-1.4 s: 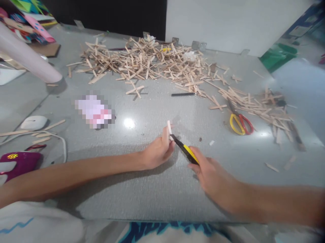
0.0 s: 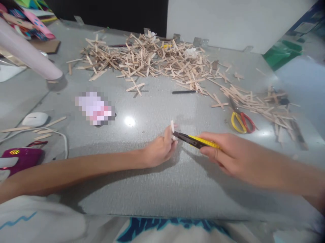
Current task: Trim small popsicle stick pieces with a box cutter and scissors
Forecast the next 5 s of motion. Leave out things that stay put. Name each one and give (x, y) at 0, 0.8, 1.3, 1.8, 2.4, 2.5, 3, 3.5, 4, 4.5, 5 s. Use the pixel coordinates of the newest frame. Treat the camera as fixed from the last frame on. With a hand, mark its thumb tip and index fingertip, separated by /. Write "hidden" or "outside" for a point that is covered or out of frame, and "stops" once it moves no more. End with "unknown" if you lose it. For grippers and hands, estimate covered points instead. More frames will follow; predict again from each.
yellow and black box cutter: (197, 142) (189, 145) (206, 153) (235, 158) (244, 158) (243, 157) (224, 135) (221, 144) (216, 131) (213, 134) (213, 135)
wooden popsicle stick: (173, 130) (169, 127) (174, 132) (171, 135) (170, 133) (170, 132) (168, 125) (167, 132) (166, 124) (165, 127) (166, 129)
metal cutter blade: (175, 134) (171, 132) (178, 137) (183, 139) (183, 134) (182, 133) (181, 128) (180, 134) (179, 128) stops
left hand: (175, 141)/(177, 125) (174, 139)/(175, 124) (179, 143)/(180, 131) (185, 148)/(173, 137) (182, 139)/(170, 128) (181, 137)/(170, 127) (179, 132)/(170, 120) (178, 133)/(171, 118) (177, 130)/(171, 122) stops
right hand: (190, 155)/(188, 159) (191, 153)/(187, 153) (198, 152)/(198, 157) (220, 156)/(225, 161) (222, 147)/(223, 154) (220, 145)/(220, 152) (208, 134)/(203, 129) (208, 137)/(207, 128) (210, 132)/(208, 124) (213, 136)/(208, 128) (212, 136)/(208, 128)

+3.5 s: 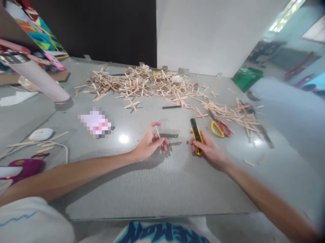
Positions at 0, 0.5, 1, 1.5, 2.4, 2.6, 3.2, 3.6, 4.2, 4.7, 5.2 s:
yellow and black box cutter: (197, 136) (194, 128) (193, 131) (194, 132) (194, 126) (194, 126) (194, 126) (194, 126) (194, 126) (198, 129) (181, 137)
wooden popsicle stick: (158, 134) (157, 127) (156, 130) (157, 131) (169, 141) (169, 144) (170, 148) (159, 135) (157, 129) (155, 125) (155, 125)
metal cutter blade: (169, 136) (168, 131) (168, 131) (168, 131) (175, 144) (176, 145) (177, 148) (187, 134) (199, 109) (200, 107) (197, 112)
left hand: (168, 134)/(162, 123) (166, 132)/(162, 126) (165, 132)/(161, 127) (166, 131)/(162, 127) (176, 147)/(171, 136) (176, 150)/(168, 140) (176, 150)/(165, 144) (173, 141)/(161, 136) (167, 133)/(172, 127) (186, 130)/(186, 128) (169, 133)/(172, 134)
right hand: (192, 136)/(192, 130) (194, 132)/(193, 126) (198, 136)/(193, 130) (198, 137)/(193, 130) (179, 147)/(185, 154) (183, 148)/(188, 155) (185, 148)/(191, 156) (194, 134)/(202, 142) (199, 112)/(202, 121) (201, 111)/(202, 118) (196, 115)/(198, 124)

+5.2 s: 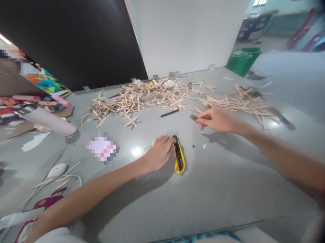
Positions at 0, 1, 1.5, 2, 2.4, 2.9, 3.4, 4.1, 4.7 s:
yellow and black box cutter: (179, 155) (175, 143) (179, 142) (177, 144) (177, 147) (176, 153) (175, 150) (175, 148) (172, 145)
metal cutter blade: (195, 118) (185, 126) (185, 126) (186, 127) (185, 130) (180, 138) (181, 137) (184, 133) (188, 132)
black cutter blade slider: hidden hidden (173, 158) (169, 157) (170, 159) (173, 163) (174, 166) (171, 171) (173, 159)
left hand: (173, 145)/(177, 145) (176, 157)/(180, 154) (175, 160)/(178, 157) (168, 160)/(169, 159) (169, 160)/(172, 161) (168, 166)/(174, 168) (177, 166)/(178, 164) (170, 170)/(176, 169) (175, 162)/(173, 155)
right hand: (195, 121)/(200, 129) (183, 128)/(187, 131) (184, 128)/(187, 132) (182, 129)/(188, 131) (181, 133)/(187, 135) (179, 142)/(183, 143) (180, 140)/(183, 142) (180, 135)/(186, 137) (185, 134)/(189, 139)

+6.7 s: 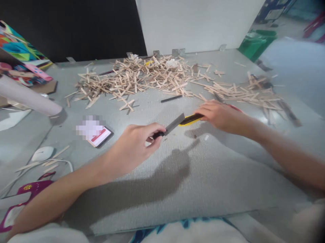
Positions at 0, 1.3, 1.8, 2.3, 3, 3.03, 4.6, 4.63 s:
yellow and black box cutter: hidden (193, 130) (188, 134) (188, 136) (180, 135) (178, 133) (191, 128) (190, 128)
wooden popsicle stick: (152, 137) (152, 137) (152, 137) hidden hidden hidden (162, 138) (163, 139)
metal cutter blade: (175, 124) (184, 133) (185, 134) (187, 136) (184, 133) (182, 131) hidden hidden
black cutter blade slider: (158, 135) (166, 140) (168, 139) (170, 141) hidden hidden hidden hidden
left hand: (160, 136)/(165, 134) (164, 143)/(171, 136) (168, 140)/(170, 133) (175, 147)/(175, 136) (176, 144)/(174, 147) (175, 142)/(173, 145) (151, 139)/(152, 143) (152, 139)/(152, 142)

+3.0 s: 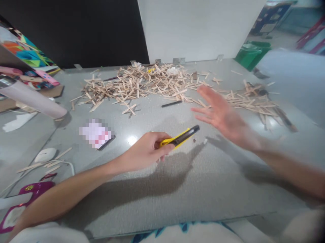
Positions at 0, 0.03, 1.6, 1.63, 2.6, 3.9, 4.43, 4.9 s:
yellow and black box cutter: (179, 138) (177, 137) (190, 132) (189, 132) hidden (191, 114) (197, 135) (192, 165)
wooden popsicle stick: hidden hidden (162, 142) (163, 142) (170, 144) (164, 150) (166, 149) (168, 151)
metal cutter blade: (183, 136) (181, 135) hidden hidden hidden hidden (170, 136) (171, 145)
left hand: (176, 147)/(173, 151) (175, 145)/(173, 148) (152, 143)/(153, 146) (152, 142)/(153, 146) (162, 146)/(156, 150) (174, 133)/(176, 141) (163, 145)/(165, 147) (163, 149)/(161, 150)
right hand: (213, 115)/(191, 97) (224, 102)/(196, 90) (190, 143)/(185, 134) (190, 144)/(184, 134) unknown

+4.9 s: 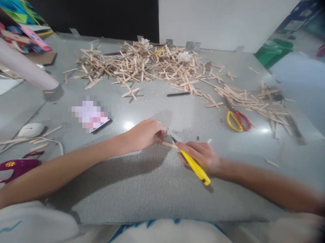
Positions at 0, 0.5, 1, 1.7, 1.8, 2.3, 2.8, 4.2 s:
yellow and black box cutter: (193, 164) (194, 165) (190, 159) (189, 158) (193, 152) (197, 158) (204, 150) (219, 144)
wooden popsicle stick: (168, 144) (174, 132) (176, 127) (173, 131) (177, 125) (175, 120) (169, 132) (178, 141)
metal cutter blade: (173, 139) (176, 137) (176, 131) (182, 130) (187, 126) (185, 130) (185, 124) hidden
left hand: (163, 141)/(160, 142) (168, 137)/(167, 139) (175, 136)/(173, 138) (173, 134)/(168, 139) (171, 132)/(170, 138) (168, 128)/(168, 133) (170, 130)/(170, 131) (178, 147)/(185, 136)
right hand: (182, 153)/(177, 144) (183, 153)/(178, 143) (183, 150)/(172, 141) (185, 143)/(180, 135) (186, 141)/(183, 132) (189, 144)/(186, 137) (188, 141)/(187, 128) (183, 141)/(184, 141)

